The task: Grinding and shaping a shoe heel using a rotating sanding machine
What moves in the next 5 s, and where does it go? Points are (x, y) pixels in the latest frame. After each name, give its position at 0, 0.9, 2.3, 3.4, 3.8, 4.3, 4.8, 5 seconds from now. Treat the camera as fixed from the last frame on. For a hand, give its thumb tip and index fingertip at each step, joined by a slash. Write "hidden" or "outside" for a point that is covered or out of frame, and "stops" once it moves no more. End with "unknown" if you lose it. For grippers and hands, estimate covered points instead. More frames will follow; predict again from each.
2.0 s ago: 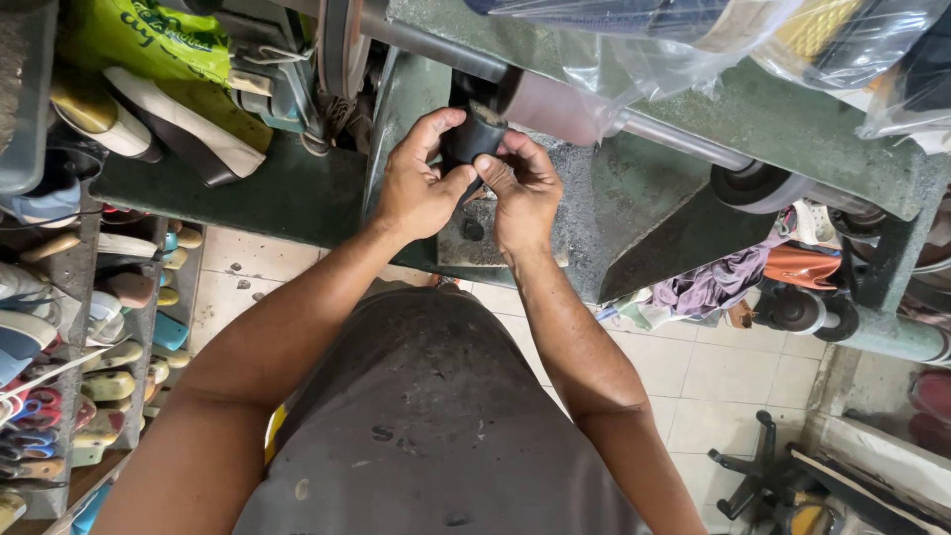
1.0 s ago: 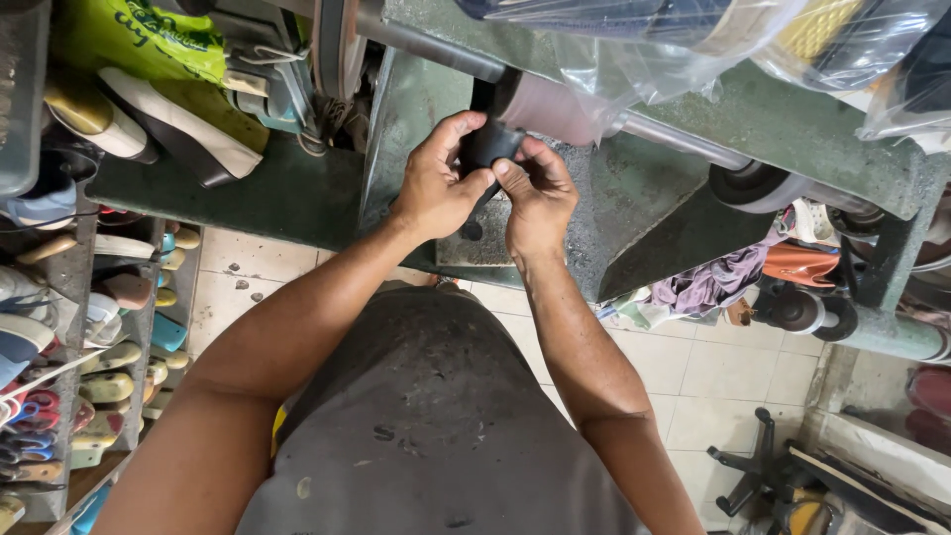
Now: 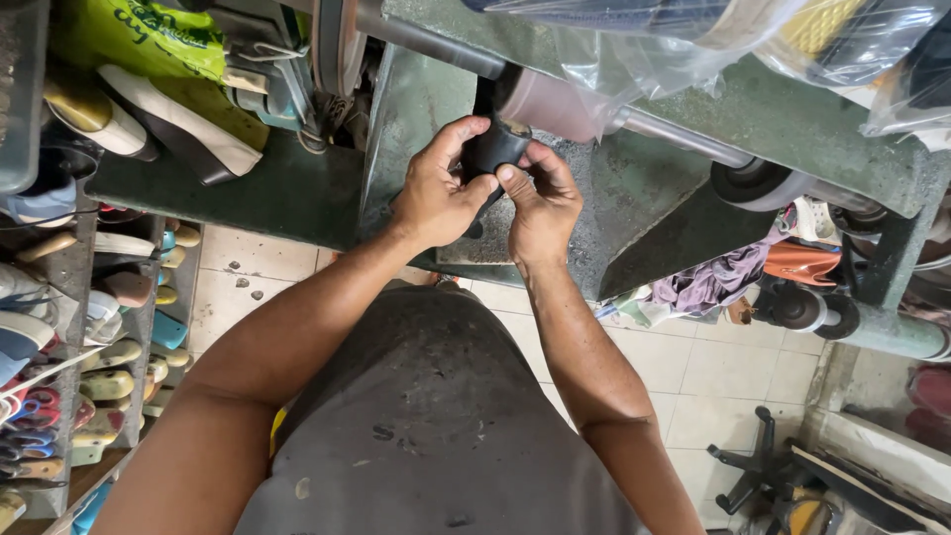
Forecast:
black high-heeled ankle boot: (492, 146) (469, 127) (507, 230) (507, 247) (509, 375) outside outside outside
left hand: (492, 171)/(484, 115) (467, 153)/(463, 103) (489, 182)/(497, 141) (511, 187)/(515, 145) (507, 329)/(544, 309) unknown
right hand: (501, 168)/(530, 147) (479, 148)/(504, 126) (546, 277)/(536, 238) (524, 322)/(558, 262) (491, 457)/(539, 407) outside outside outside

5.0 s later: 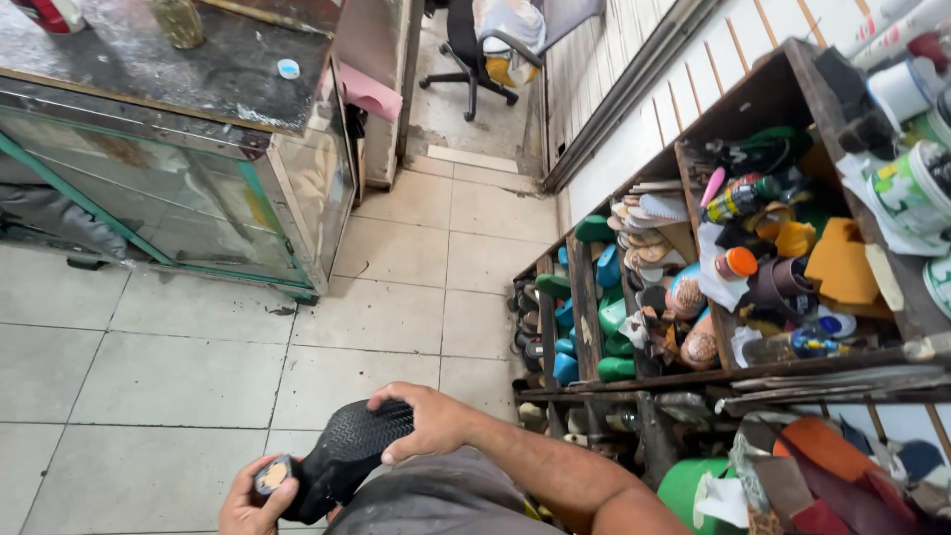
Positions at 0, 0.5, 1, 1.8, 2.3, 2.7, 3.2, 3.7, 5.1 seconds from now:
black high-heeled ankle boot: (336, 459) (394, 416) (457, 278) (494, 74) (511, 7) outside outside outside outside
left hand: (294, 479)/(280, 459) (357, 451)/(335, 429) (412, 310)/(411, 298) (481, 79)/(485, 69) (502, 11)/(501, 3) outside outside outside outside
right hand: (390, 458)/(371, 409) (442, 402)/(422, 373) (510, 249)/(488, 238) (558, 132)/(560, 135) (576, 98)/(576, 100) (562, 20)/(562, 24) (557, 12)/(556, 16) (562, 27)/(560, 26) outside

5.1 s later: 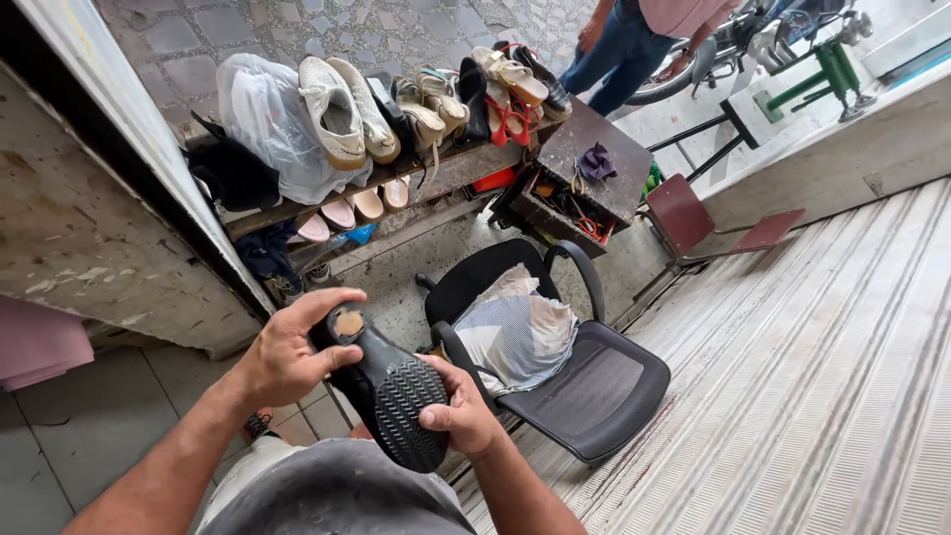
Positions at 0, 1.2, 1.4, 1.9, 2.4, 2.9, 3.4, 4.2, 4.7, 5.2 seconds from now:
black high-heeled ankle boot: (386, 389) outside outside outside hidden hidden hidden hidden hidden hidden
left hand: (358, 351)/(360, 297) outside outside outside unknown
right hand: (423, 416)/(403, 363) (86, 499)/(64, 509) outside outside unknown

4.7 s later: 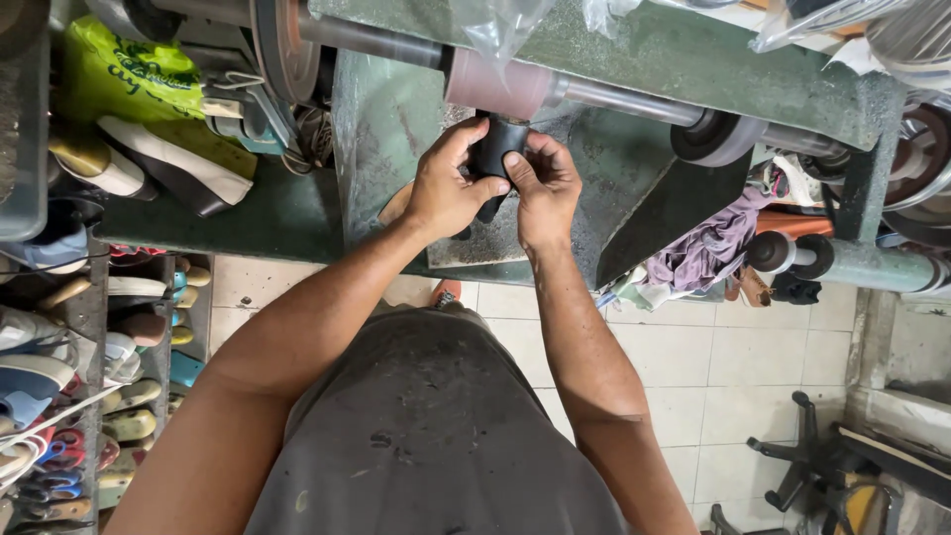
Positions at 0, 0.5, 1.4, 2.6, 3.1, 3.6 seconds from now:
black high-heeled ankle boot: (496, 149) (493, 148) (496, 143) (427, 135) (437, 135) (422, 125)
left hand: (505, 184)/(485, 123) (503, 183)/(481, 121) (504, 176)/(484, 118) (438, 171)/(415, 111) (443, 173)/(429, 111) (428, 164)/(413, 102)
right hand: (507, 154)/(528, 138) (506, 153)/(527, 136) (509, 146)/(527, 131) (445, 147)/(461, 127) (455, 151)/(471, 131) (438, 143)/(451, 125)

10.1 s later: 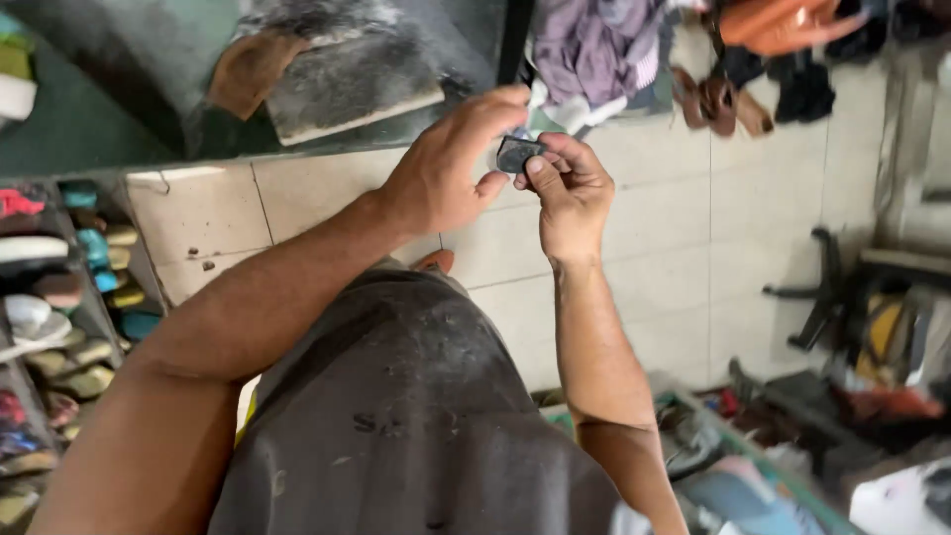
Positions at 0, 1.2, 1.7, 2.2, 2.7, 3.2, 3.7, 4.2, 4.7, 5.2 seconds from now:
small black rubber heel tip: (519, 155) outside outside outside outside outside outside outside outside outside
left hand: (507, 175)/(527, 118) outside outside outside outside outside outside outside outside outside
right hand: (533, 164)/(544, 140) outside outside outside outside outside outside outside outside outside

